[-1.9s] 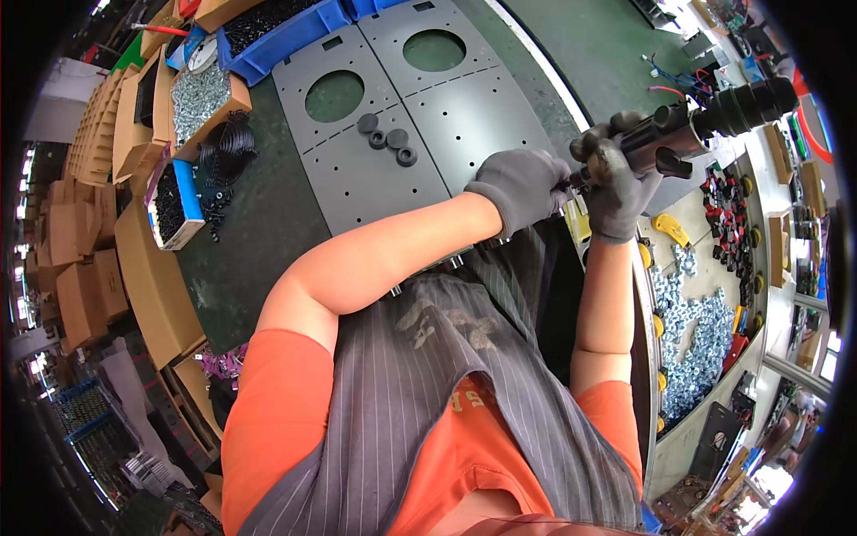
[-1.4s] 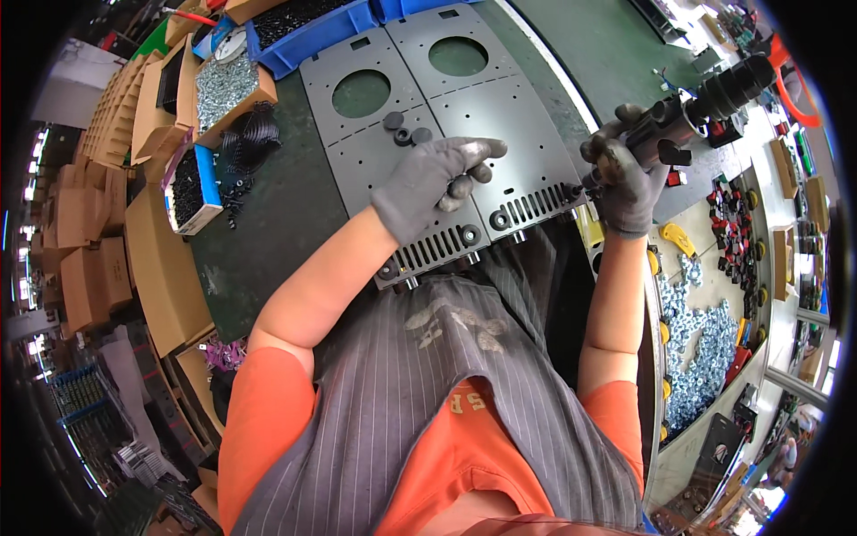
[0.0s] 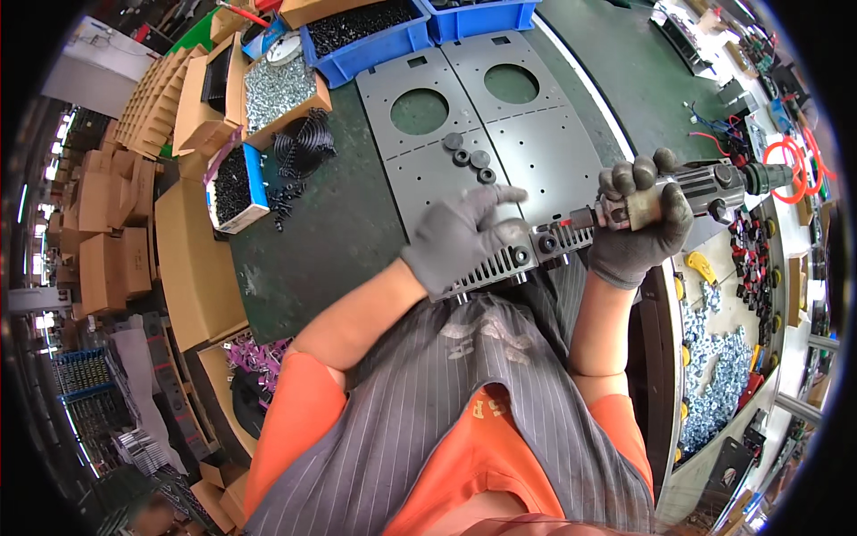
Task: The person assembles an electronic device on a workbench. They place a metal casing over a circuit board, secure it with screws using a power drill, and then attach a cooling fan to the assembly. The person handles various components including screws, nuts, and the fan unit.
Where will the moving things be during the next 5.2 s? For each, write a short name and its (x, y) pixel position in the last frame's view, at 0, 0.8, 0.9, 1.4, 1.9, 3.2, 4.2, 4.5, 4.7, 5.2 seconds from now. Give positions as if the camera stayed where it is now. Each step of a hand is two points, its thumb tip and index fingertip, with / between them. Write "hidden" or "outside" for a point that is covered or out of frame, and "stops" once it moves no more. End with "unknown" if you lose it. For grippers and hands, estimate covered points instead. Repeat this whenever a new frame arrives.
pneumatic screwdriver: (676, 194) (671, 67) (651, 51) (607, 37) (635, 41) (678, 166) (540, 37) (544, 35) (530, 37) (621, 95)
black rubber foot: (479, 159) hidden hidden hidden hidden (475, 146) (501, 133) stops
black rubber foot: (486, 176) (568, 120) stops
handful of silver screws: hidden hidden hidden hidden (458, 148) hidden hidden hidden (420, 167) (438, 208)
left hand: (521, 225)/(526, 197) (565, 124)/(563, 114) (565, 125)/(560, 116) (565, 120)/(560, 113) (470, 113)/(487, 107) (482, 154)/(478, 139) (506, 141)/(494, 134) (474, 116)/(470, 103) (423, 141)/(441, 135) (446, 170)/(468, 166)
right hand: (678, 201)/(666, 152) (628, 68)/(635, 55) (607, 57)/(616, 43) (572, 55)/(577, 43) (597, 44)/(606, 30) (658, 174)/(650, 121) (499, 66)/(505, 41) (502, 65)/(503, 51) (495, 58)/(497, 43) (569, 120)/(573, 59)

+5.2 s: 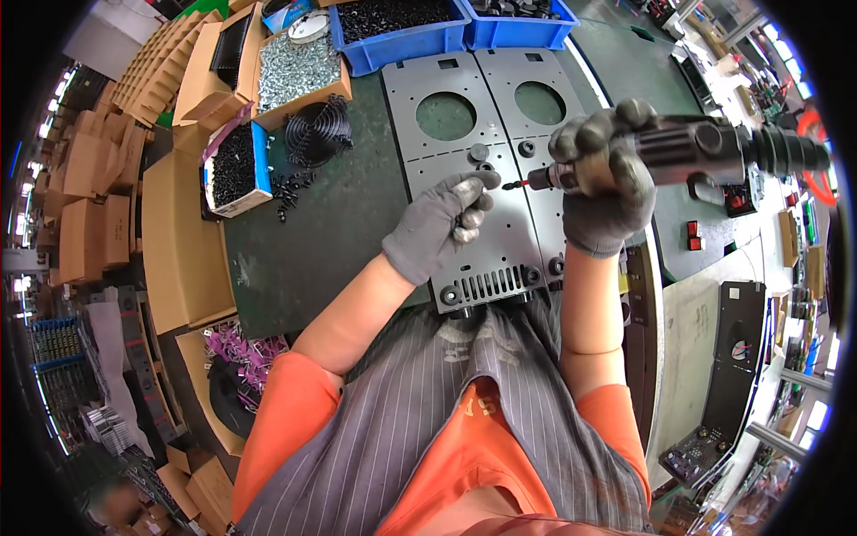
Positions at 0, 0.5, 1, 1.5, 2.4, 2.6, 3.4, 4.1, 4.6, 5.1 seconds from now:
pneumatic screwdriver: (669, 151) (680, 201) (666, 173) (638, 102) (554, 66) (546, 66) (614, 80) (657, 245) (674, 247) (673, 225)
black rubber foot: (478, 153) (478, 153) (483, 138) (495, 150) (500, 153) stops
handful of silver screws: (458, 218) hidden hidden hidden hidden hidden (418, 216) hidden hidden (491, 251)
left hand: (471, 181)/(493, 180) (490, 209)/(519, 216) (482, 132)/(483, 129) (501, 161)/(502, 149) (499, 164)/(496, 153) (496, 163)/(496, 149) (432, 180)/(453, 174) (476, 211)/(506, 227) (493, 213)/(524, 228) (505, 224)/(532, 234)
right hand: (622, 165)/(630, 105) (650, 218)/(644, 147) (650, 180)/(635, 134) (588, 105)/(590, 80) (502, 101)/(511, 70) (496, 100)/(502, 76) (551, 104)/(553, 60) (616, 267)/(623, 185) (652, 256)/(665, 191) (661, 239)/(653, 181)

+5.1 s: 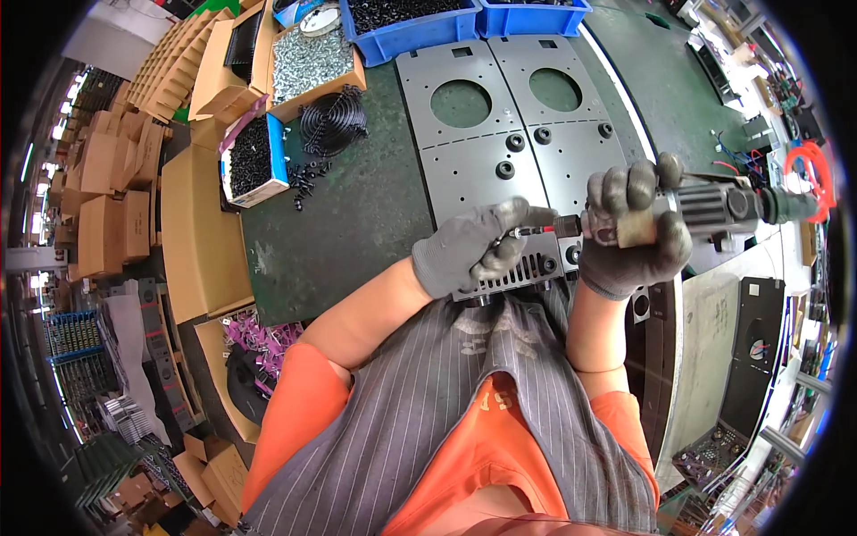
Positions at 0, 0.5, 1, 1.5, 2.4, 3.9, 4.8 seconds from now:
pneumatic screwdriver: (690, 212) (661, 163) (481, 39) (449, 56) (576, 166) (601, 175) (643, 223)
black rubber foot: (505, 170) (444, 145) (437, 160) stops
handful of silver screws: (506, 239) hidden hidden hidden (297, 61) hidden hidden
left hand: (520, 211)/(547, 221) (454, 154)/(449, 137) (443, 165)/(439, 151) (442, 164)/(432, 157) (290, 47)/(299, 32) (368, 186)/(389, 181) (475, 218)/(499, 216)
right hand: (677, 226)/(668, 166) (609, 192)/(611, 124) (424, 91)/(430, 65) (412, 105)/(413, 73) (485, 224)/(493, 161) (551, 212)/(544, 145) (609, 256)/(621, 166)

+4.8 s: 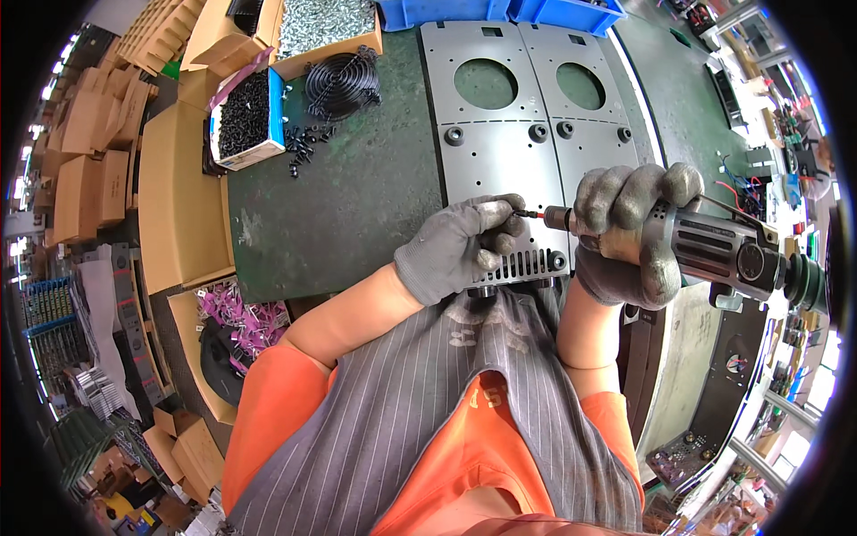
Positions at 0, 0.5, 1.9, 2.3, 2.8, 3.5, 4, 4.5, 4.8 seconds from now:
pneumatic screwdriver: (690, 244) (668, 144) (582, 9) (750, 221) (755, 307) (752, 131) (721, 82) (710, 64) (703, 60)
left hand: (494, 205)/(517, 206) (483, 196)/(506, 175) (501, 195)/(523, 197) (505, 176)/(532, 191) (546, 199)/(550, 254) (503, 161)/(528, 181) (507, 171)/(531, 190) stops
right hand: (653, 269)/(677, 186) (675, 152)/(657, 114) (559, 48)/(564, 24) (693, 230)/(708, 139) (688, 289)/(717, 236) (707, 103)/(712, 92) (672, 75)/(681, 71) (655, 67)/(660, 62) (646, 62)/(655, 55)

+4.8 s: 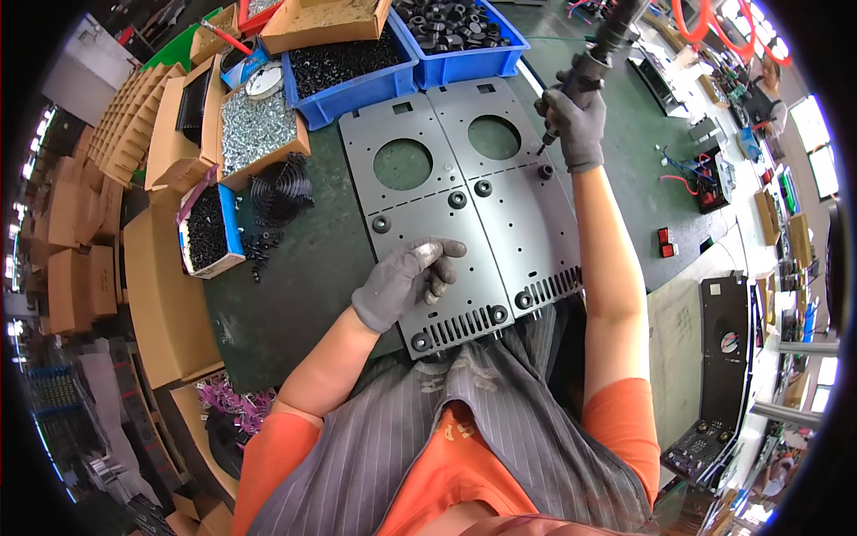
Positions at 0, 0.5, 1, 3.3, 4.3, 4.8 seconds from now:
pneumatic screwdriver: (587, 74) (708, 290) (639, 322) (640, 312) stops
grey metal chassis: (423, 228) (423, 228) (423, 228) (492, 168) (412, 221) (414, 194)
grey metal chassis: (522, 201) (522, 201) (522, 201) (607, 132) (545, 188) (522, 165)
left hand: (430, 244)/(458, 253) (423, 248)/(448, 253) (409, 242)/(438, 240) (555, 98)/(511, 31) (404, 310)/(392, 277) (415, 290)/(408, 278)
right hand: (550, 89)/(558, 77) (670, 282)/(686, 258) (609, 315)/(626, 302) unknown

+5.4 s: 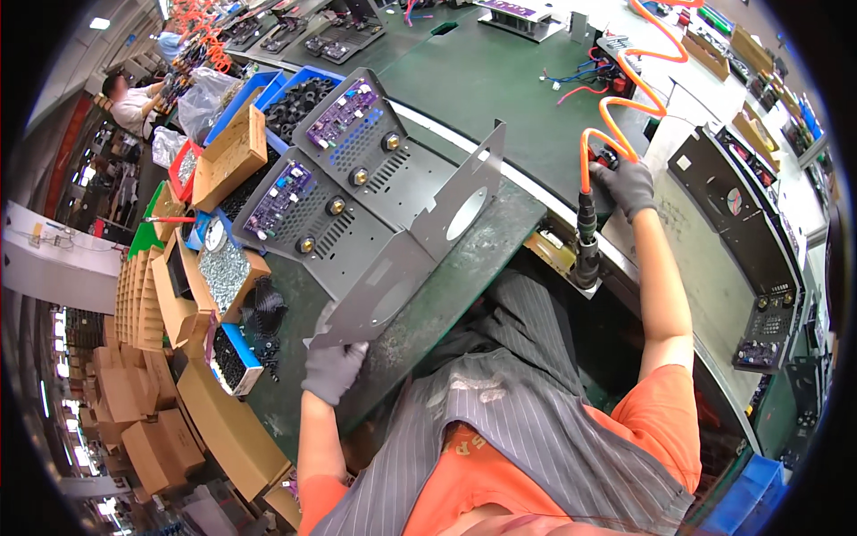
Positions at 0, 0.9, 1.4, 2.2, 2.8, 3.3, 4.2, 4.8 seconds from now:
grey metal chassis: (341, 248) (321, 244) (321, 244) (321, 244) (321, 244) (321, 244) (322, 258) (286, 272)
grey metal chassis: (408, 181) (404, 156) (392, 171) (395, 163) (393, 170) (424, 184) stops
red rocker switch: (609, 163) (489, 163) (501, 162) (483, 156) (479, 159) (479, 159) (479, 159) hidden
red rocker switch: (593, 155) hidden hidden hidden (600, 146) (504, 252) (385, 274) hidden
left hand: (360, 341)/(351, 317) (483, 194)/(441, 184) (497, 184)/(454, 180) (481, 170)/(449, 177) (479, 176)/(441, 176) (407, 174)/(386, 172) (394, 284)/(356, 278) (342, 303)/(332, 291)
right hand: (595, 169)/(613, 149) (504, 175)/(492, 160) (507, 178)/(491, 123) (501, 162)/(473, 110) (592, 149)/(594, 136) (516, 271)/(518, 208) (416, 277)/(414, 237) (409, 266)/(414, 214)

